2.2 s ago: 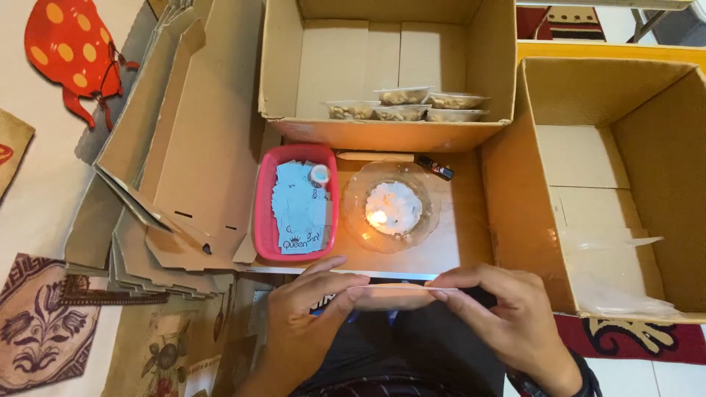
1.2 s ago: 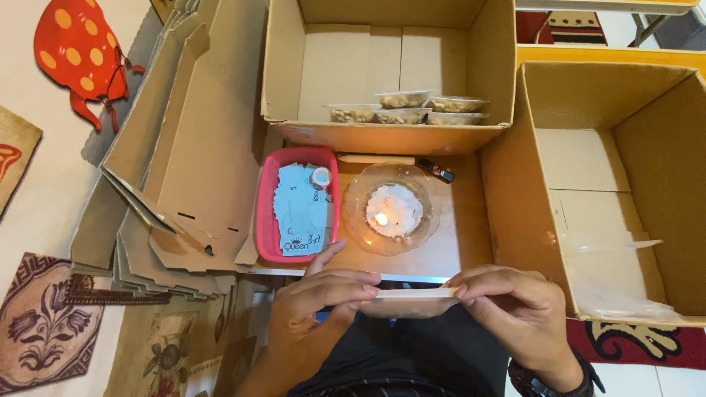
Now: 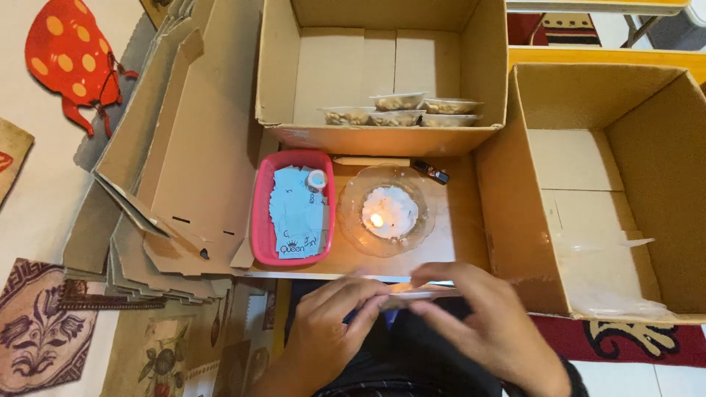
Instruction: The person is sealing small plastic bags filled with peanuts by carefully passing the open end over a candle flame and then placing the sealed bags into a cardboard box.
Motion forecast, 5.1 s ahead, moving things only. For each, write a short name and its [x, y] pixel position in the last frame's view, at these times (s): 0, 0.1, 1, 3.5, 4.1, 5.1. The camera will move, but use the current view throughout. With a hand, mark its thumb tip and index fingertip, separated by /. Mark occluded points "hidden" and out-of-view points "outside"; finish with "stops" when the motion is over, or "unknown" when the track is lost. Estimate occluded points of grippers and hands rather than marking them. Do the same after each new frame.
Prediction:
clear plastic bag of peanuts with blue label: [413, 297] [407, 298] [397, 293] [404, 306] stops
left hand: [380, 295]/[383, 292] [385, 299]/[388, 292] [349, 288]/[365, 281] [372, 297]/[379, 295] [397, 311]/[395, 299] [352, 301]/[369, 294]
right hand: [418, 306]/[416, 280] [401, 308]/[403, 284] [441, 290]/[445, 281] unknown

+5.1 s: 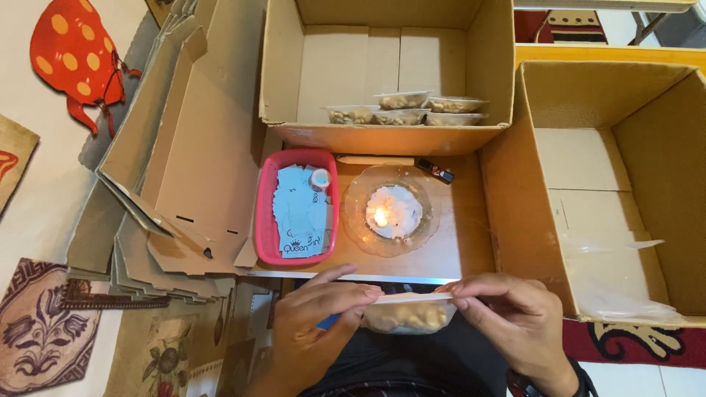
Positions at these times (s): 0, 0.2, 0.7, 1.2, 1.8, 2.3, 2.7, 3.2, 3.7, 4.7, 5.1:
clear plastic bag of peanuts with blue label: [408, 313] [414, 305] [405, 303] [416, 319] [412, 294] [412, 273] [407, 260] [408, 246] [405, 237] [398, 237] [398, 244]
left hand: [357, 303]/[374, 296] [364, 305]/[378, 308] [376, 302]/[373, 272] [401, 307]/[409, 297] [386, 281]/[391, 281] [383, 267]/[382, 271] [381, 254]/[381, 260] [376, 248]/[378, 262] [373, 240]/[366, 247] [369, 243]/[363, 250] [366, 252]/[359, 260]
right hand: [455, 304]/[456, 293] [460, 303]/[456, 304] [441, 298]/[442, 275] [425, 312]/[422, 301] [421, 268]/[421, 278] [429, 241]/[424, 246] [422, 227]/[417, 236] [408, 207]/[410, 216] [404, 196]/[408, 207] [394, 199]/[398, 208] [391, 205]/[397, 214]

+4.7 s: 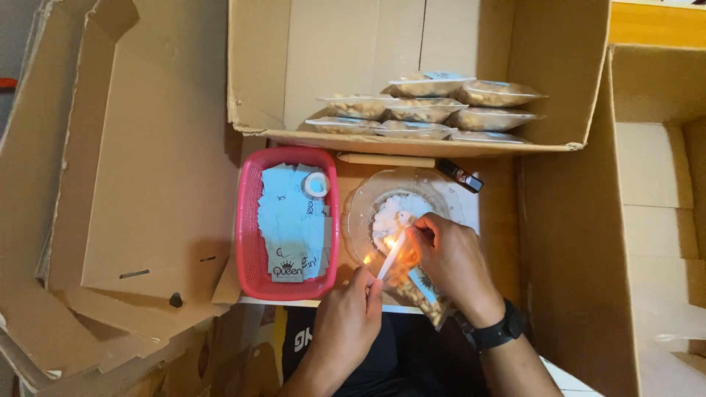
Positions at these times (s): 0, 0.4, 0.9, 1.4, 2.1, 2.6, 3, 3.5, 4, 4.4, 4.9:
clear plastic bag of peanuts with blue label: [417, 280] [416, 288] [414, 297] [425, 317] outside outside outside outside [389, 350] [384, 324] [378, 280]
left hand: [379, 284]/[372, 293] [376, 294]/[367, 302] [372, 307]/[365, 313] [380, 327]/[377, 328] outside/[435, 387] outside outside [413, 388]/[413, 381] [371, 320]/[372, 318] [364, 281]/[367, 282] [368, 228]/[362, 240]
right hand: [413, 229]/[417, 239] [409, 237]/[416, 247] [412, 249]/[417, 259] [415, 265]/[425, 279] outside/[454, 363] outside outside [430, 379]/[425, 373] [423, 322]/[421, 323] [420, 292]/[417, 296] [416, 270]/[421, 288]

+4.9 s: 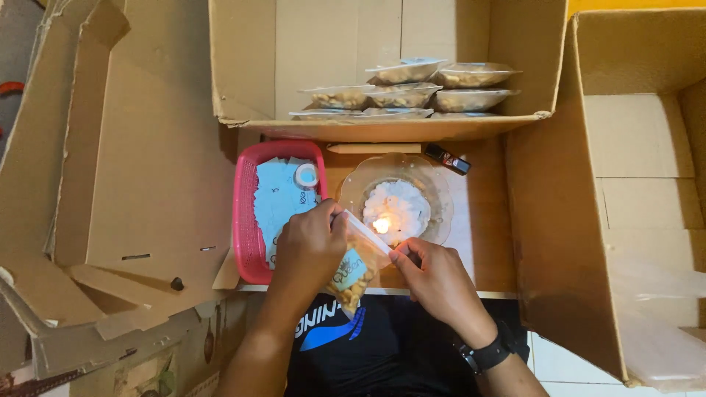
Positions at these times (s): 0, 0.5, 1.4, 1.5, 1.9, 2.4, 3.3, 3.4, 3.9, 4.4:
clear plastic bag of peanuts with blue label: [355, 265] [357, 252] [366, 258] [366, 258] [371, 263] [375, 270] [402, 356] [409, 373] outside [394, 384]
left hand: [343, 215]/[340, 227] [347, 205]/[341, 213] [358, 209]/[351, 216] [359, 210]/[353, 216] [359, 216]/[355, 219] [358, 233]/[356, 228] [377, 336]/[382, 332] [378, 356]/[388, 349] [375, 391]/[389, 378] [380, 370]/[386, 361]
right hand: [393, 253]/[399, 271] [398, 246]/[398, 267] [404, 252]/[405, 274] [407, 255]/[402, 273] [409, 257]/[419, 285] [411, 265]/[417, 289] [443, 366]/[438, 342] [436, 378]/[424, 335] [415, 394]/[408, 384] [398, 383]/[394, 374]

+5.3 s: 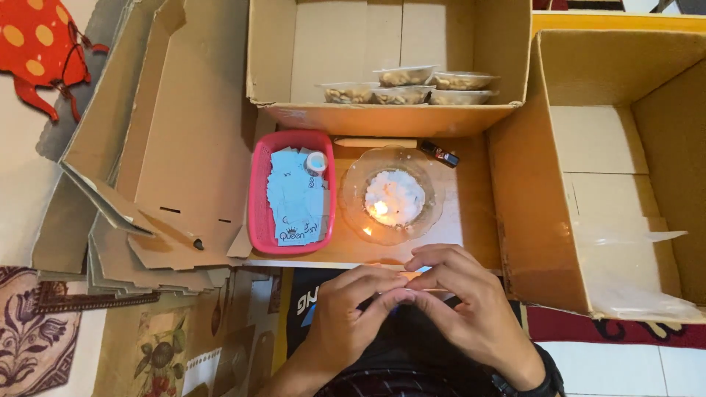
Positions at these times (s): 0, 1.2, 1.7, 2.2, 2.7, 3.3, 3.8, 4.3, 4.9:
clear plastic bag of peanuts with blue label: [413, 294] [392, 271] [403, 252] [404, 235] [402, 244] [405, 247] [412, 230] [406, 218] [403, 221]
left hand: [407, 295]/[409, 281] [364, 260]/[369, 256] [367, 239]/[376, 241] [372, 237]/[376, 242] [368, 232]/[376, 245] [373, 239]/[380, 249] [376, 228]/[370, 242] [373, 223]/[364, 235] [368, 227]/[362, 238]
right hand: [410, 294]/[408, 294] [431, 239]/[435, 243] [421, 217]/[415, 224] [413, 200]/[411, 209] [424, 222]/[420, 224] [426, 222]/[421, 225] [415, 186]/[416, 198] [407, 179]/[406, 185] [399, 182]/[399, 190]

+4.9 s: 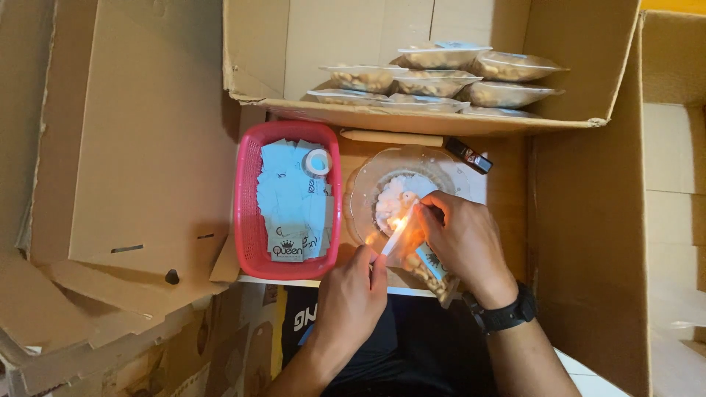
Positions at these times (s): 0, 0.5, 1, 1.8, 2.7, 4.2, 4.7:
clear plastic bag of peanuts with blue label: [425, 256] [423, 267] [422, 276] [431, 330] outside [378, 275] [383, 263]
left hand: [382, 259]/[374, 272] [380, 272]/[370, 285] [378, 284]/[368, 296] [408, 325]/[415, 308] outside [366, 266]/[362, 228] [374, 253]/[371, 219]
right hand: [423, 208]/[422, 214] [424, 219]/[430, 233] [424, 231]/[441, 242] [459, 302]/[449, 295] outside [417, 251]/[415, 255] [431, 245]/[423, 256]

